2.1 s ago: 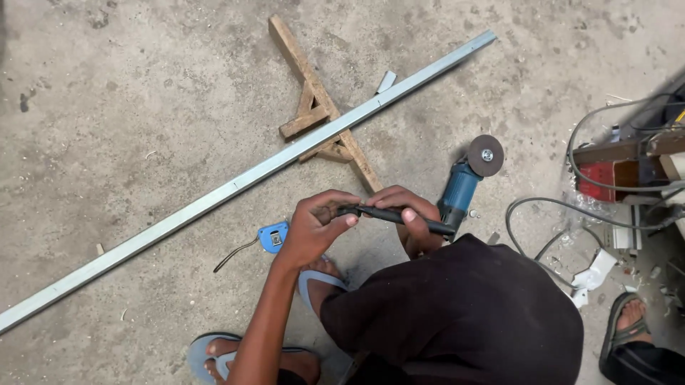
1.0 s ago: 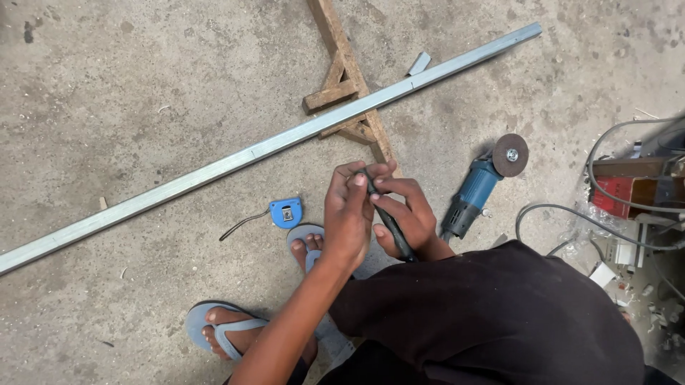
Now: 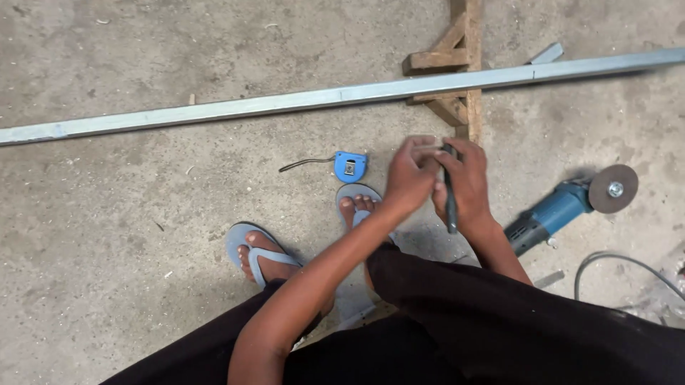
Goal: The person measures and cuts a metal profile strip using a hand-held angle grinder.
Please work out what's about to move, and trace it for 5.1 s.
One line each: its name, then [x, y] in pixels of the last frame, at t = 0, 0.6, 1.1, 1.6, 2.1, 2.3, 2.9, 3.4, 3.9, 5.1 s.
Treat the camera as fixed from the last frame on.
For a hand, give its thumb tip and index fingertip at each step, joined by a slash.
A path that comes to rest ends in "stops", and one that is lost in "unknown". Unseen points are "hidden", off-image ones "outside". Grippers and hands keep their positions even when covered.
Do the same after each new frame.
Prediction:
black marker pen: [448, 190] [424, 198] stops
blue angle grinder: [559, 210] [559, 210] [586, 229] [640, 249] [629, 229] [642, 222] [616, 201] [628, 191] [591, 173] [591, 162]
long silver metal profile strip: [332, 97] [332, 97] [332, 97] [332, 97] [332, 97] [332, 97] [332, 97] [411, 114] stops
left hand: [437, 156]/[435, 143] [426, 137]/[425, 143] [508, 260]/[512, 226] [545, 278]/[537, 271] [518, 291]/[535, 258] [503, 269]/[518, 248] [476, 247]/[481, 211] [395, 134]/[373, 122] stops
right hand: [434, 177]/[437, 153] [550, 254]/[585, 256] [554, 241]/[565, 246] [658, 285]/[625, 214] [642, 248]/[620, 189] [638, 235]/[626, 193] [610, 207]/[600, 176] [600, 202]/[600, 185] [568, 185]/[584, 168] [569, 176]/[574, 161]

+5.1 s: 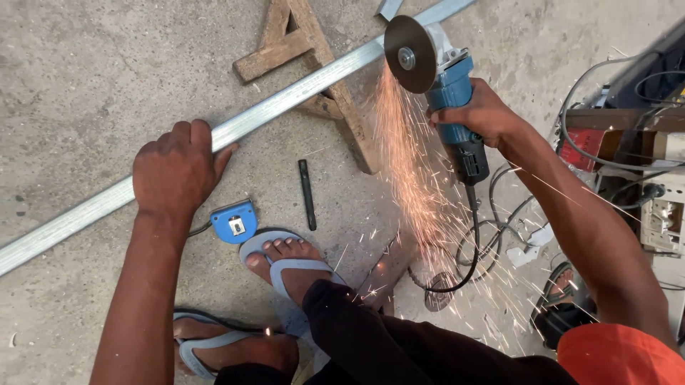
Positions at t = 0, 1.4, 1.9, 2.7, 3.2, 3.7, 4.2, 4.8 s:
blue angle grinder: [451, 96] [448, 87] [448, 86] [448, 80] [446, 81] [444, 81] [445, 80] [441, 92]
long silver metal profile strip: [236, 128] [229, 131] [221, 134] [224, 131] stops
left hand: [234, 148]/[197, 144] [232, 146]/[199, 142] [235, 148]/[198, 141] [204, 140]/[201, 136] stops
right hand: [436, 120]/[436, 99] [434, 112]/[434, 94] [433, 111]/[434, 94] [431, 107]/[432, 94] [430, 107]/[431, 93] [429, 107]/[431, 93] [427, 106]/[431, 91] [425, 117]/[430, 100]

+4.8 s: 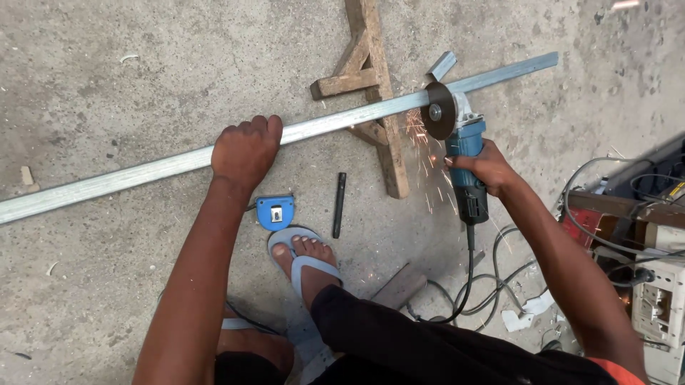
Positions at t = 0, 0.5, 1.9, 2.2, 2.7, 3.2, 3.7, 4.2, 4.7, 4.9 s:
blue angle grinder: [463, 145] [465, 142] [498, 193] [478, 161] [468, 153] [466, 152] [465, 145] stops
long silver metal profile strip: [284, 134] [211, 154] [299, 130] [292, 133] stops
left hand: [265, 138]/[264, 133] [265, 138]/[264, 131] [295, 144]/[273, 132] [293, 146]/[271, 133] [267, 137]/[266, 131] [270, 136]/[268, 130] stops
right hand: [448, 162]/[452, 151] [451, 159]/[452, 151] [482, 208]/[480, 193] [463, 180]/[465, 162] [452, 171]/[455, 153] [452, 170]/[453, 154] [449, 164]/[450, 152] stops

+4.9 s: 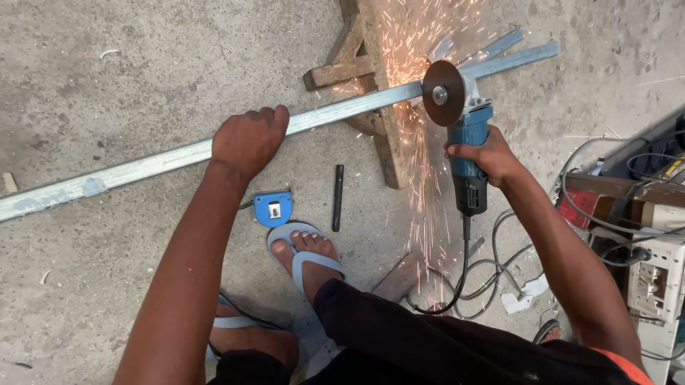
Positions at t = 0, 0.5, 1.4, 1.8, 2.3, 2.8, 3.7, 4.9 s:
blue angle grinder: [469, 132] [468, 132] [465, 128] [466, 127] [464, 126] [464, 125] [458, 130] [497, 208]
long silver metal profile strip: [288, 125] [287, 125] [284, 124] [284, 123] [283, 124] [283, 123] [203, 147] [297, 132]
left hand: [271, 130]/[270, 123] [271, 131]/[269, 123] [270, 127]/[269, 120] [273, 126]/[271, 118] [274, 126]/[271, 118] [273, 125]/[271, 117] [274, 124]/[272, 117] [256, 159]/[232, 145]
right hand: [451, 150]/[452, 137] [450, 151]/[450, 139] [449, 147]/[451, 135] [450, 144]/[453, 131] [448, 144]/[450, 134] [448, 143]/[451, 132] [444, 146]/[445, 137] [484, 217]/[484, 194]

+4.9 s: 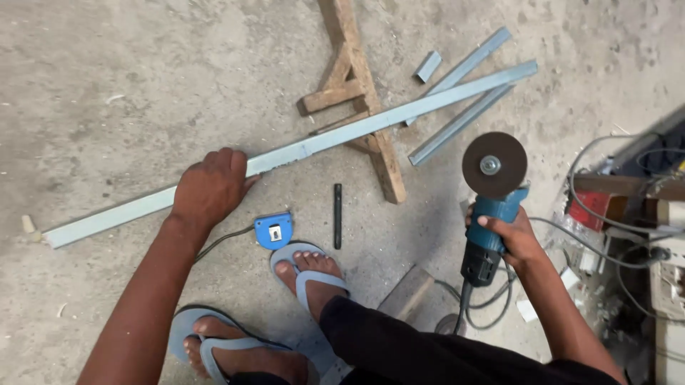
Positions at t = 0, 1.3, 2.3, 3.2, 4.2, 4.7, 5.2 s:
blue angle grinder: [492, 212] [459, 170] [459, 167] [462, 179] [454, 172] [452, 168] [453, 163]
long silver metal profile strip: [294, 152] [315, 144] [314, 146] [320, 152] [316, 155] [311, 155] [310, 155]
left hand: [258, 180]/[235, 169] [254, 158]/[250, 155] [261, 157]/[251, 156] [281, 181]/[256, 170] [284, 179]/[260, 169] stops
right hand: [481, 221]/[479, 198] [444, 189]/[441, 169] [444, 186]/[441, 169] [447, 196]/[445, 177] [440, 190]/[441, 174] [438, 187]/[439, 170] [439, 184]/[442, 169]

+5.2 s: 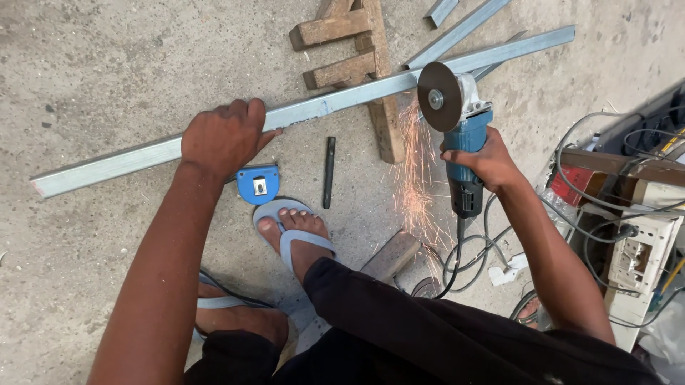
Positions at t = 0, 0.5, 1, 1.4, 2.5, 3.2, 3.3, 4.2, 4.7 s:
blue angle grinder: [466, 136] [465, 131] [462, 128] [462, 126] [458, 126] [458, 125] [458, 124] [456, 121] [453, 121]
long silver metal profile strip: [307, 109] [304, 110] [303, 110] [302, 110] [301, 108] [297, 108] [297, 110] stops
right hand: [447, 158]/[451, 141] [446, 154]/[449, 136] [446, 149]/[446, 137] [446, 147]/[447, 133] [444, 146]/[444, 132] [442, 145]/[442, 132] [441, 144]/[444, 129] [437, 139]/[440, 127] [436, 140]/[436, 129]

